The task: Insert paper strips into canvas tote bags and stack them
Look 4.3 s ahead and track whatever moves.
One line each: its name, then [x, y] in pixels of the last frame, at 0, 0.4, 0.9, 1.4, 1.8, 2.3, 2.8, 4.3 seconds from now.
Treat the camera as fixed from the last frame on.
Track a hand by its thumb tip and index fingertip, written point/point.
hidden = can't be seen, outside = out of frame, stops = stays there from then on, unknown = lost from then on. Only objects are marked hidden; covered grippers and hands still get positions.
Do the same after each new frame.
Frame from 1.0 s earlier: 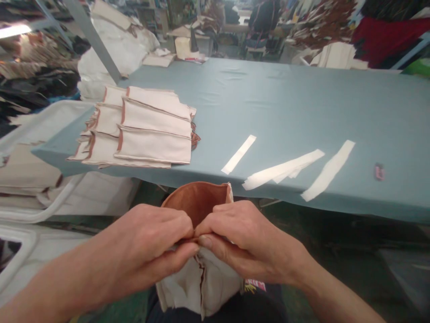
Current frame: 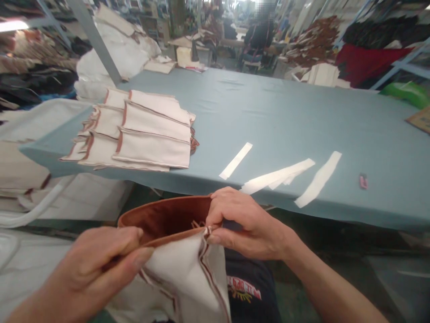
cream canvas tote bag with brown lining: [181, 265] [198, 273] [204, 267] [213, 259] [213, 263] [203, 266] [204, 274] [205, 270]
left hand: [149, 242]/[127, 270] [173, 236]/[178, 237] [189, 221]/[195, 235] [198, 216]/[198, 237] [203, 228]/[193, 245] [187, 226]/[182, 243] [181, 227]/[172, 248] [168, 227]/[160, 248]
right hand: [201, 241]/[211, 244] [186, 258]/[197, 252] [201, 229]/[212, 235] [209, 219]/[215, 231] [203, 224]/[216, 238] [199, 226]/[202, 237] [198, 231]/[201, 238] [195, 233]/[200, 237]

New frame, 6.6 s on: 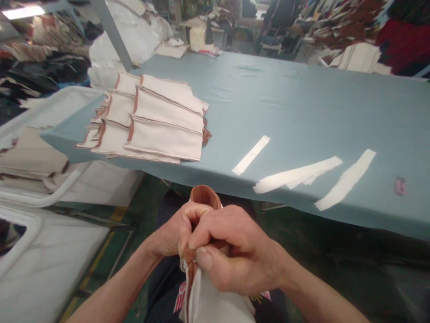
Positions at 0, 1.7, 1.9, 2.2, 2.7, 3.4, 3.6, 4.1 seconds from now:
cream canvas tote bag with brown lining: [208, 283] [223, 259] [212, 258] [230, 257] [227, 265] [236, 256] [238, 260] [224, 264]
left hand: [223, 245]/[192, 233] [208, 240]/[169, 262] [176, 219]/[149, 242] [187, 223]/[197, 222] [217, 225]/[215, 244] [222, 208]/[206, 236] [226, 218]/[213, 240] [205, 223]/[209, 239]
right hand: [197, 249]/[203, 275] [237, 210]/[242, 215] [248, 207]/[249, 211] [235, 229]/[250, 237] [232, 234]/[240, 236] [225, 219]/[238, 220] [220, 226]/[238, 225] [214, 232]/[226, 233]

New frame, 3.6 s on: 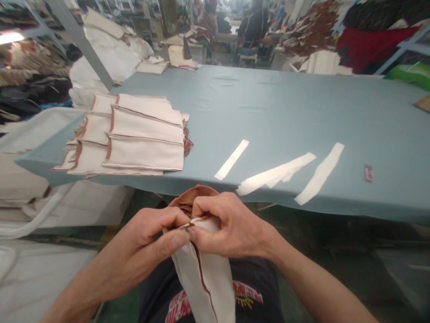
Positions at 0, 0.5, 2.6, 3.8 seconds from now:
cream canvas tote bag with brown lining: [205, 265] [195, 271] [192, 259] [187, 263]
left hand: [192, 225]/[185, 249] [177, 233]/[182, 248] [176, 232]/[186, 240] [184, 228]/[169, 237]
right hand: [190, 234]/[207, 230] [186, 240]/[197, 240] [178, 230]/[203, 238] [188, 240]/[191, 251]

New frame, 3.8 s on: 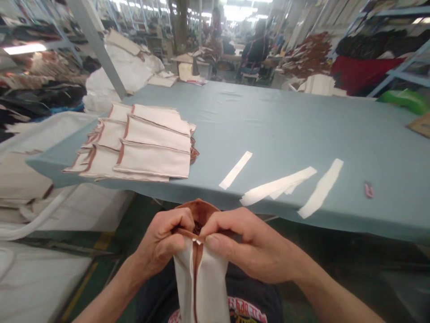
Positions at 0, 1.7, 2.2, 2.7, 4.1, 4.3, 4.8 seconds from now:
cream canvas tote bag with brown lining: [200, 269] [195, 259] [189, 279] [170, 277] [194, 210] [199, 208] [202, 202]
right hand: [203, 245]/[205, 257] [217, 271]/[214, 279] [228, 209]/[203, 224] [174, 232]/[193, 241] [209, 226]/[203, 213] [223, 198]/[222, 190] [227, 185]/[226, 184]

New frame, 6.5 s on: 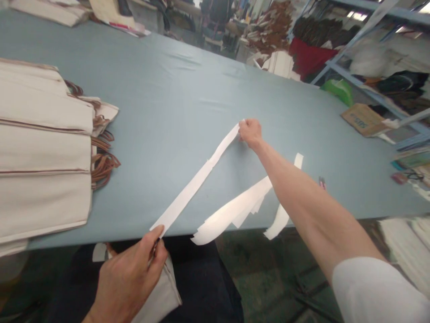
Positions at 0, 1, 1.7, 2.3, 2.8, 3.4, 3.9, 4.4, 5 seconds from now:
cream canvas tote bag with brown lining: [155, 287] [130, 321] hidden hidden hidden hidden hidden hidden hidden
white paper strip: [213, 148] [224, 130] outside outside outside hidden hidden outside outside
left hand: [156, 239]/[161, 230] [146, 250]/[144, 219] unknown

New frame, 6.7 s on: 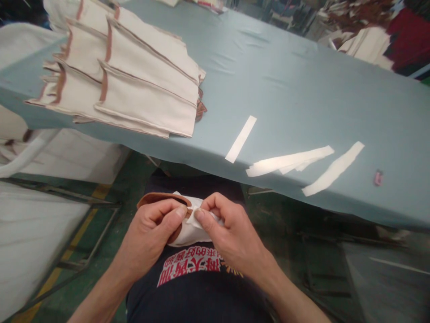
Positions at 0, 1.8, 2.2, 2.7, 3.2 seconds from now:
cream canvas tote bag with brown lining: [183, 220] [188, 217] [192, 213] [193, 210] [180, 225]
white paper strip: [198, 216] [198, 212] [202, 213] [199, 218] [200, 228]
right hand: [196, 213]/[203, 223] [195, 207]/[203, 216] [199, 206]/[207, 216] [194, 210]/[202, 218] [187, 209]/[193, 230]

